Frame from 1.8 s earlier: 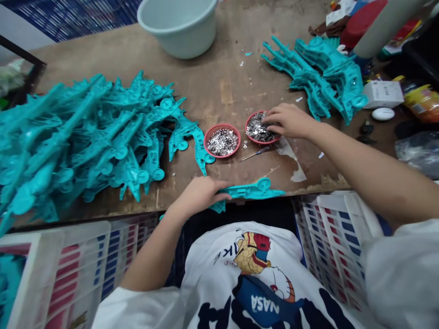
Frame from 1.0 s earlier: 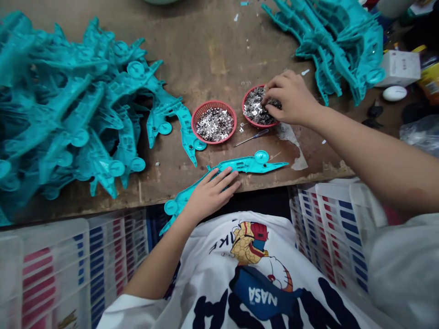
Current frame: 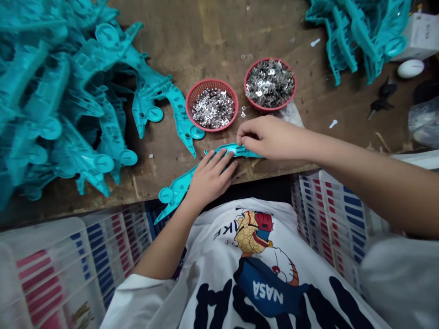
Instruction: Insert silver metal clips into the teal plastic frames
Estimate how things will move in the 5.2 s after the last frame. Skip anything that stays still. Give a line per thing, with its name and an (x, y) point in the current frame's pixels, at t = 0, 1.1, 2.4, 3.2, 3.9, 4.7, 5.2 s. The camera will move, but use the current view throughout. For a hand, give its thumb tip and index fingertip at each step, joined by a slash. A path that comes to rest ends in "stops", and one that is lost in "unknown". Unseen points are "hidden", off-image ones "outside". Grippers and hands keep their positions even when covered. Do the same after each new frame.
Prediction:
silver metal clip: hidden hidden (212, 115) (223, 121) hidden hidden hidden
left hand: (230, 174)/(238, 165) (216, 120)/(213, 117) (224, 119)/(212, 116) (227, 122)/(221, 117) (233, 174)/(239, 165) stops
right hand: (241, 139)/(237, 148) (241, 145)/(240, 147) (242, 147)/(240, 148) (234, 131)/(224, 124) (239, 146)/(236, 149) (239, 160)/(239, 158) (239, 157)/(237, 155)

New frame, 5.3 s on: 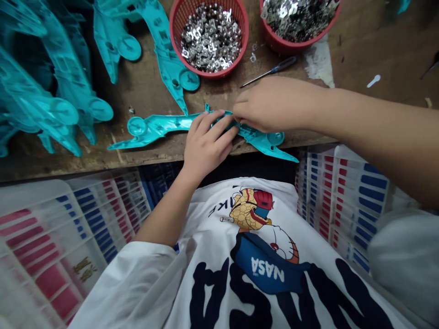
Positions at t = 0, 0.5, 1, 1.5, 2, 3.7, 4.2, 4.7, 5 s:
small blue-handled screwdriver: (269, 72) (269, 72) (269, 72) (269, 72) (269, 72) (248, 115) (249, 114) (250, 113) (257, 83)
left hand: (230, 140)/(240, 133) (230, 139)/(239, 130) (229, 139)/(239, 130) (229, 139)/(239, 129) (229, 139)/(239, 130) (228, 135)/(236, 107) (229, 135)/(235, 109) (227, 133)/(232, 106) (229, 135)/(237, 114)
right hand: (241, 118)/(239, 117) (241, 119)/(246, 116) (239, 120)/(248, 116) (240, 120)/(246, 116) (240, 116)/(245, 116) (249, 114)/(255, 117) unknown

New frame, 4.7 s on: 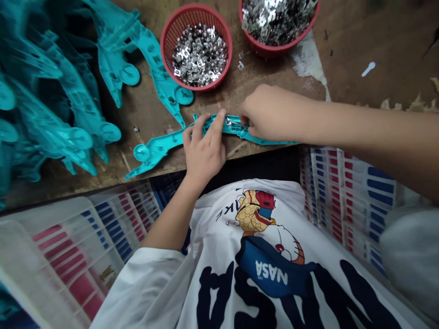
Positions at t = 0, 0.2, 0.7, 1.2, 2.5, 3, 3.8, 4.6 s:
teal plastic frame: (204, 128) (204, 127) (205, 127) (203, 126) hidden (192, 133) outside outside
teal plastic frame: (118, 32) (118, 32) (118, 32) (118, 32) (118, 32) (118, 32) (118, 32) (82, 11)
small blue-handled screwdriver: (243, 119) (244, 91) (228, 99) (235, 82) (263, 74) stops
left hand: (224, 140)/(226, 114) (226, 141)/(232, 121) (223, 141)/(229, 120) (223, 141)/(225, 119) (207, 85)/(207, 88) (228, 184)/(243, 178) (204, 138)/(211, 135) (157, 132)/(104, 101)
right hand: (251, 121)/(247, 123) (244, 100)/(238, 99) (232, 105)/(225, 105) (241, 92)/(236, 92) unknown

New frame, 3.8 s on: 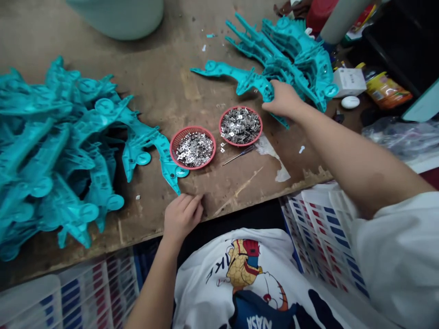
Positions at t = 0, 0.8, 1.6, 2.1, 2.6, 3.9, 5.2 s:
teal plastic frame: (141, 135) (129, 131) (158, 165) (188, 116) (214, 189) (212, 186) (212, 185)
left hand: (198, 201)/(204, 198) (160, 199)/(123, 179) (190, 242)/(180, 208) (232, 213)/(216, 178) (231, 204)/(235, 188) (229, 197)/(231, 182) (229, 198)/(231, 181)
right hand: (263, 104)/(264, 89) (253, 117)/(254, 102) (220, 164)/(245, 163) (215, 174)/(209, 166) (237, 179)/(238, 177) (226, 143)/(218, 140) (224, 132)/(212, 124)

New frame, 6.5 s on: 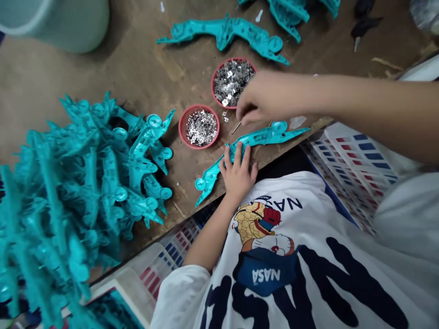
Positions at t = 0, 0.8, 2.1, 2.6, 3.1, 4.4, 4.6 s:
teal plastic frame: (237, 148) (236, 152) (226, 160) (232, 158) (228, 158) (213, 160) (213, 160)
silver metal clip: (240, 120) (261, 134) hidden hidden hidden hidden hidden
silver metal clip: hidden hidden hidden (202, 129) hidden (221, 140) (220, 137)
left hand: (254, 164)/(248, 147) (257, 167)/(249, 149) (245, 167)/(242, 154) (203, 130)/(201, 134) (238, 150)/(241, 146) (220, 139)/(225, 138) (221, 136)/(225, 135)
right hand: (239, 120)/(238, 121) (248, 136)/(258, 137) (258, 141)/(259, 145) (258, 133)/(253, 135) unknown

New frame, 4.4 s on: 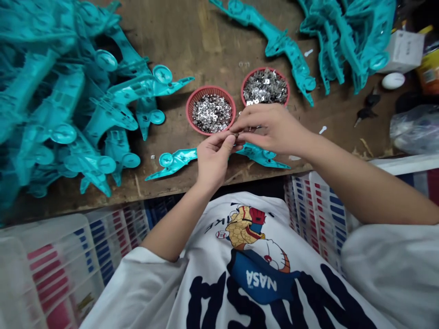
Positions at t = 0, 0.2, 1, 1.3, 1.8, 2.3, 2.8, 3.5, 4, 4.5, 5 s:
silver metal clip: (235, 135) (235, 133) (239, 149) (238, 150) (238, 150) hidden hidden hidden hidden hidden (238, 151)
left hand: (237, 135)/(236, 135) (239, 132)/(238, 133) (231, 166)/(240, 158) stops
right hand: (236, 134)/(225, 135) (238, 133)/(228, 137) (239, 150)/(237, 152) stops

